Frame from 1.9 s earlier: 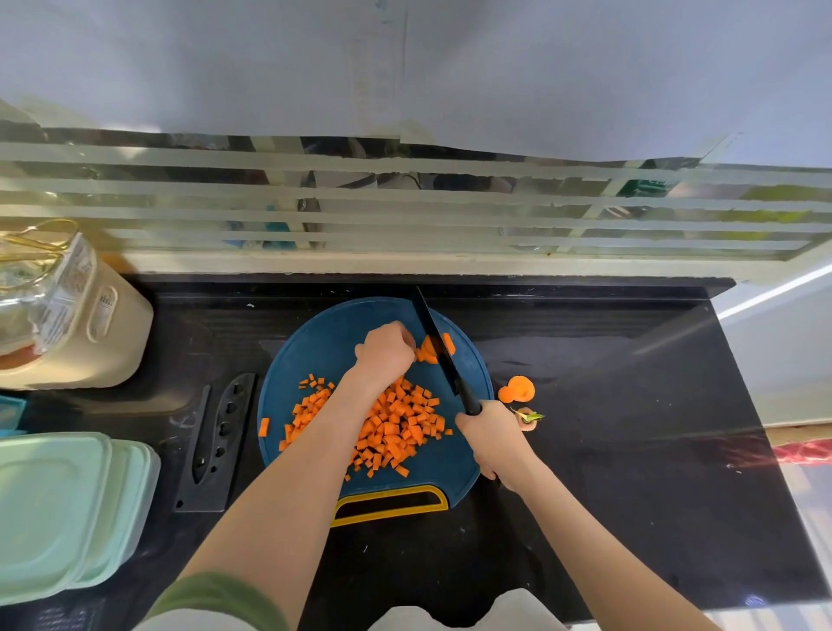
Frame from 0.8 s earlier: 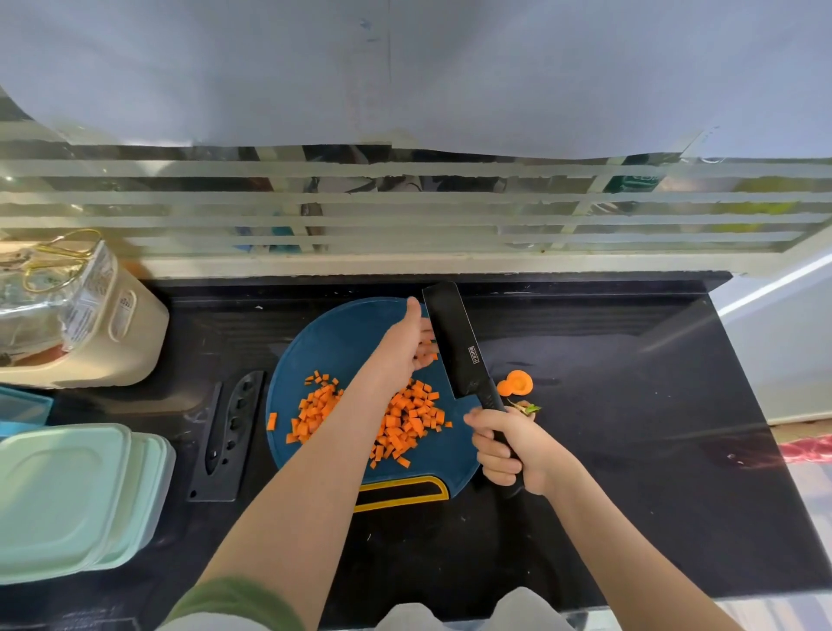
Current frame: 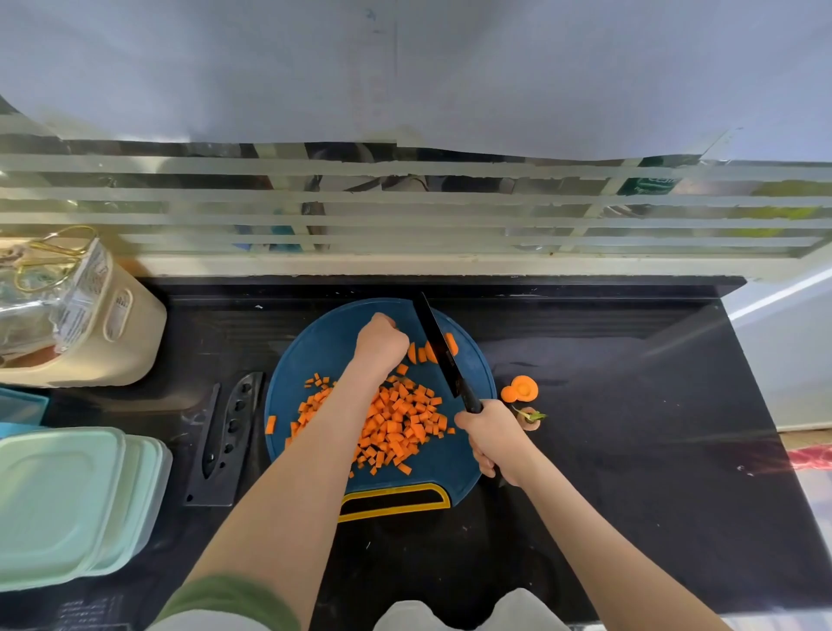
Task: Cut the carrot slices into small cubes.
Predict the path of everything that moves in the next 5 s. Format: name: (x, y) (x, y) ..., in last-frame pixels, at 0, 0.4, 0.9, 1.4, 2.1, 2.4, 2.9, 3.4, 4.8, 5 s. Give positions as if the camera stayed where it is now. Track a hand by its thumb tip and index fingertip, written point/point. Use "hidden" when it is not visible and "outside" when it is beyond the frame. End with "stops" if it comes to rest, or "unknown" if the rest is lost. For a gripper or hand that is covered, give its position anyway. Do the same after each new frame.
black kitchen knife: (452, 372) (448, 373) (448, 366) (474, 372) (510, 370) (513, 368) (506, 357) (529, 356) (516, 366) (502, 372)
carrot slices and strips: (420, 353) (421, 355) (414, 359) (425, 357) (441, 356) (460, 351) (460, 361) (460, 367) hidden (451, 357)
left hand: (395, 345)/(391, 322) (395, 346)/(395, 329) (401, 362)/(396, 350) (412, 297)/(450, 327) (450, 350)/(406, 328) (474, 366)/(439, 320) (467, 366)/(460, 340) (474, 324)/(488, 309) (485, 360)/(480, 347) (469, 365)/(443, 330)
right hand: (458, 419)/(460, 425) (463, 423)/(466, 431) (459, 412)/(462, 417) (465, 428)/(492, 448) (505, 418)/(518, 430) (507, 415)/(513, 423) (508, 399)/(517, 405) (528, 392)/(529, 396) (511, 401)/(514, 408) (502, 409)/(506, 420)

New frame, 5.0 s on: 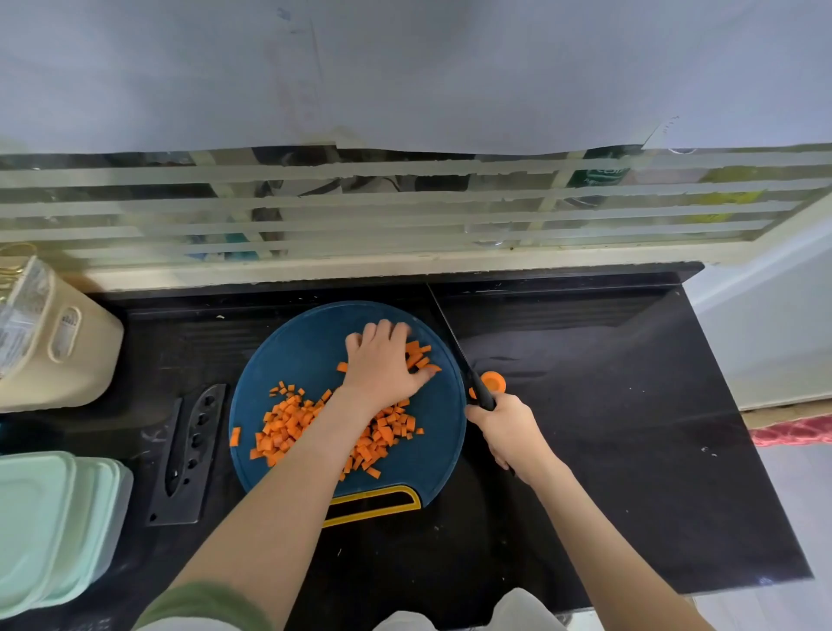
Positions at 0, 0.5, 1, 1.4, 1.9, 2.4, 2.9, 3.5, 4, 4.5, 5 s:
black kitchen knife: (468, 370) (446, 379) (447, 375) (439, 376) (445, 375) (433, 386) (430, 389) (431, 389) (429, 383) stops
left hand: (435, 364)/(409, 330) (423, 374)/(411, 342) (423, 372)/(407, 340) (411, 364)/(400, 343) (408, 357)/(406, 340) (404, 352)/(398, 345) (406, 305)/(402, 344) (402, 311)/(400, 338) (401, 304)/(402, 332) (391, 319)/(393, 341) (390, 329)/(391, 350)
right hand: (469, 406)/(473, 417) (453, 420)/(455, 426) (449, 415)/(450, 420) (440, 419)/(444, 424) (440, 413)/(442, 421) (437, 427)/(444, 432) (438, 429)/(444, 435) (437, 426)/(443, 428) (435, 424)/(435, 433) (430, 429)/(437, 430) (431, 436)/(448, 444)

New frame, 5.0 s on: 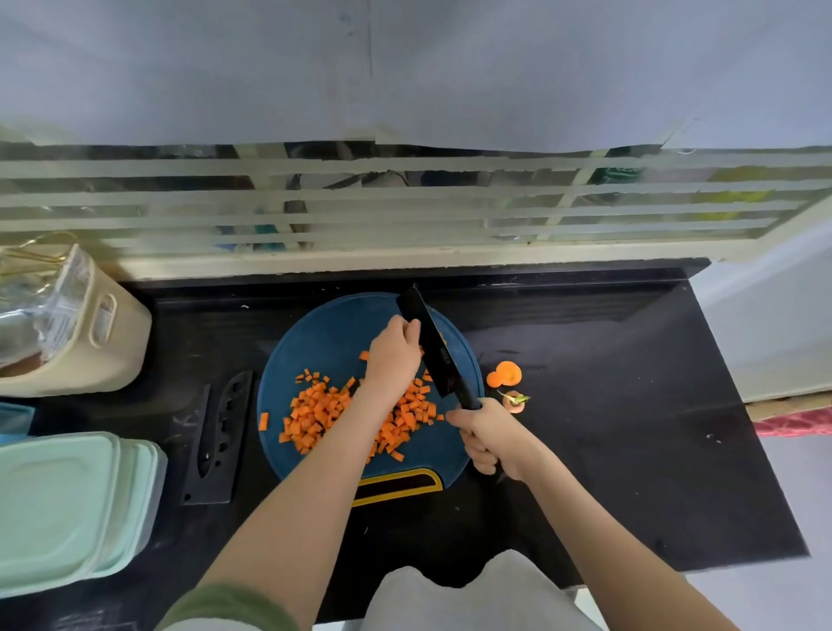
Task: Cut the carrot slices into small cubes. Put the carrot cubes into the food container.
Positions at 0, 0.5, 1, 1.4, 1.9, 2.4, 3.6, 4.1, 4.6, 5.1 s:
black kitchen knife: (447, 372) (435, 380) (425, 370) (423, 401) (463, 371) (460, 394) (482, 411) (515, 374) (573, 392) (568, 389)
left hand: (412, 318)/(411, 339) (395, 353)/(406, 351) (346, 357)/(356, 342) (383, 371)/(365, 347) (345, 362)/(336, 321) (395, 358)/(391, 338) (424, 388)/(414, 385) (397, 395)/(392, 366) (487, 407)/(484, 380) (444, 403)/(460, 377)
right hand: (451, 421)/(470, 428) (430, 437)/(461, 454) (434, 420)/(442, 432) (451, 418)/(457, 409) (489, 400)/(499, 400) (482, 425)/(484, 433) (507, 435)/(508, 407) (533, 415)/(555, 427) (579, 422)/(593, 430) (529, 401)/(537, 386)

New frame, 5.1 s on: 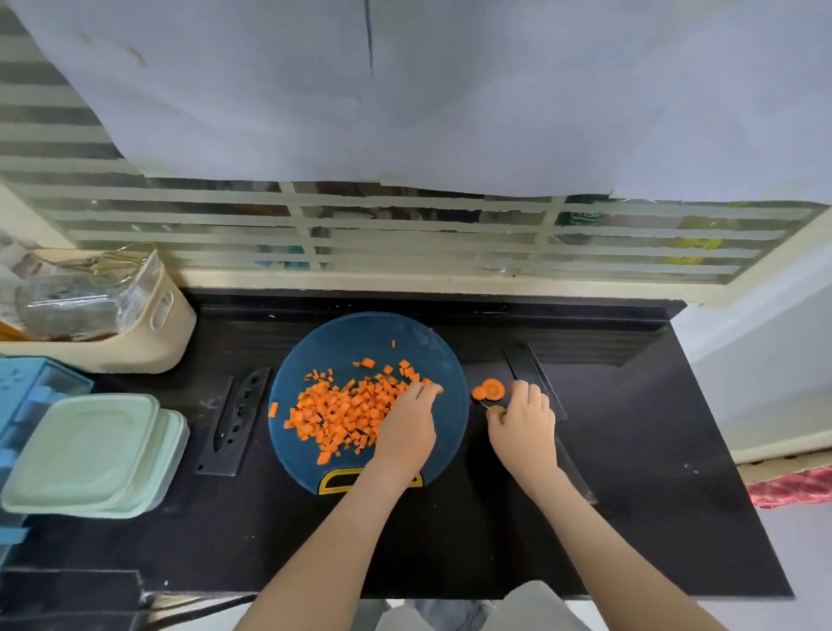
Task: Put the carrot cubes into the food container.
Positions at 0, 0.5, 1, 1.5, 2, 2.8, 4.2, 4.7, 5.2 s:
clear plastic food container: (87, 459) (95, 464) (157, 413) (225, 362) (277, 342) (264, 349) (460, 369) (308, 380) (240, 411)
mint green container lid: (82, 451) (78, 456) (154, 402) (247, 348) (293, 311) (319, 320) (567, 384) stops
left hand: (422, 401)/(439, 381) (116, 380)/(119, 363) (28, 376)/(55, 395) (175, 387)/(169, 289) (233, 284)/(256, 317) (230, 311)/(265, 324) (443, 328)/(468, 341) (258, 331)/(278, 352) (200, 373)/(176, 385)
right hand: (499, 407)/(508, 395) (203, 399)/(219, 399) (187, 364)/(190, 377) (272, 343)/(268, 358) (265, 297)/(273, 326) (335, 279)/(316, 300) (514, 362)/(505, 372) (339, 363)/(329, 366) (332, 380)/(379, 352)

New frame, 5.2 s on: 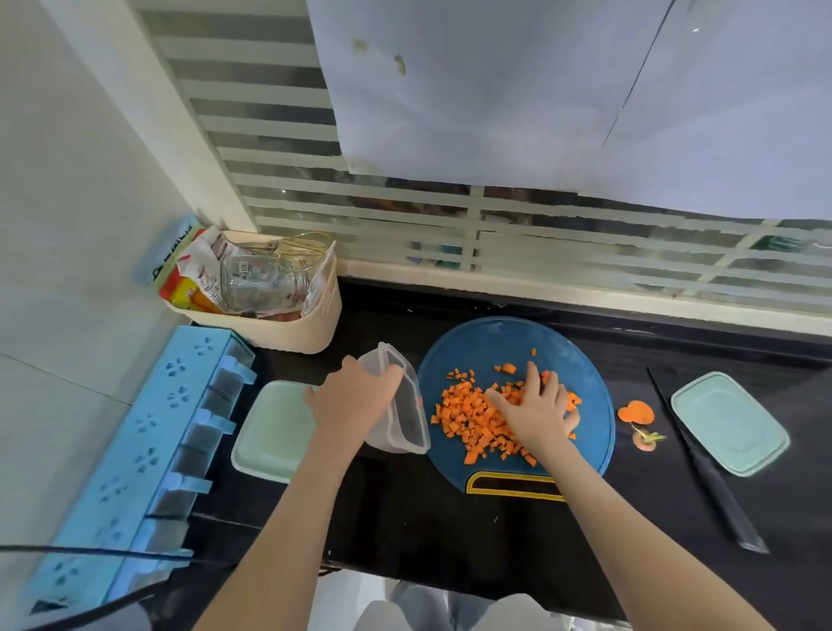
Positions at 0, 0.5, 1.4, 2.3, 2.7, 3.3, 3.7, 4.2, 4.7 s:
clear plastic food container: (397, 402) (422, 410) (426, 408) (437, 407) (429, 407) (425, 423) (428, 429) (431, 426) (418, 433)
pile of carrot cubes: (487, 419) (494, 412) (491, 413) (482, 399) (488, 417) stops
left hand: (386, 364)/(355, 371) (436, 368)/(392, 363) (432, 365)/(392, 364) (428, 373)/(404, 382) (409, 386)/(408, 390) (400, 401)/(407, 400) (406, 406)/(412, 401) (410, 402)/(415, 399) (397, 407)/(397, 404)
right hand: (491, 385)/(532, 362) (486, 411)/(525, 374) (475, 408)/(519, 371) (425, 396)/(426, 381) (499, 401)/(480, 377) (499, 487)/(506, 440) (507, 454)/(506, 452) (509, 459)/(516, 467) (493, 467)/(499, 473)

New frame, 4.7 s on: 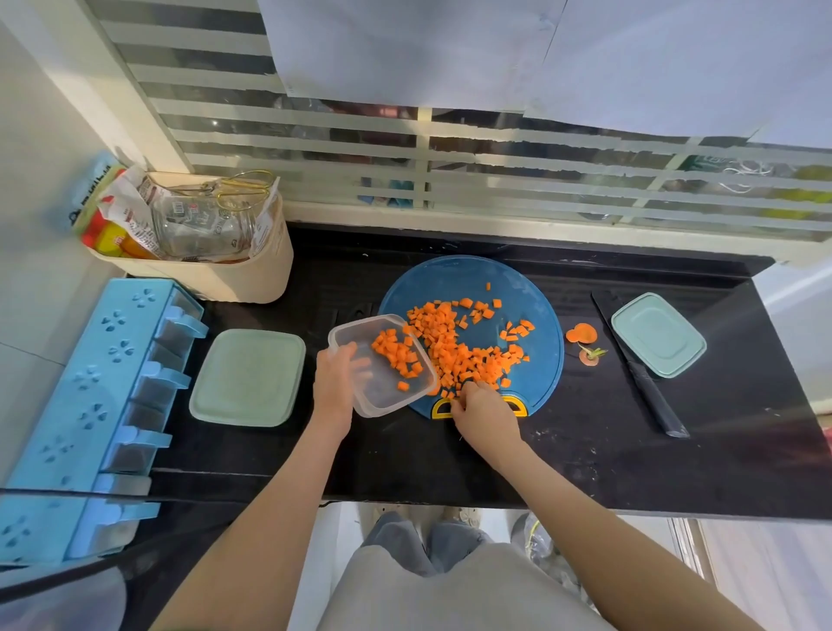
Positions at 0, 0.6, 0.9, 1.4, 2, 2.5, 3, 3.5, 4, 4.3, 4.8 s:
clear plastic food container: (382, 366) (371, 364) (388, 350) (405, 342) (399, 343) (366, 353) (347, 342) (366, 356) (374, 350) (391, 344) (367, 350)
pile of carrot cubes: (458, 349) (458, 349) (450, 338) (443, 339) (432, 340) (449, 338) (445, 337) (431, 334) (437, 331) (414, 334) (452, 328)
left hand: (359, 341)/(359, 342) (360, 329)/(334, 332) (378, 311)/(343, 315) (395, 302)/(357, 305) (375, 314)/(357, 323) (337, 347)/(345, 344) (319, 348)/(333, 337) (339, 326)/(336, 334) (352, 313)/(329, 324) (366, 307)/(340, 319) (340, 319)/(322, 333)
right hand: (455, 392)/(461, 397) (445, 348)/(446, 352) (455, 344)/(501, 317) (431, 338)/(451, 315) (440, 325)/(408, 305) (438, 400)/(447, 334) (433, 373)/(450, 305) (428, 343)/(416, 299) (456, 321)/(450, 302) (392, 330)/(389, 317) (419, 355)/(417, 336)

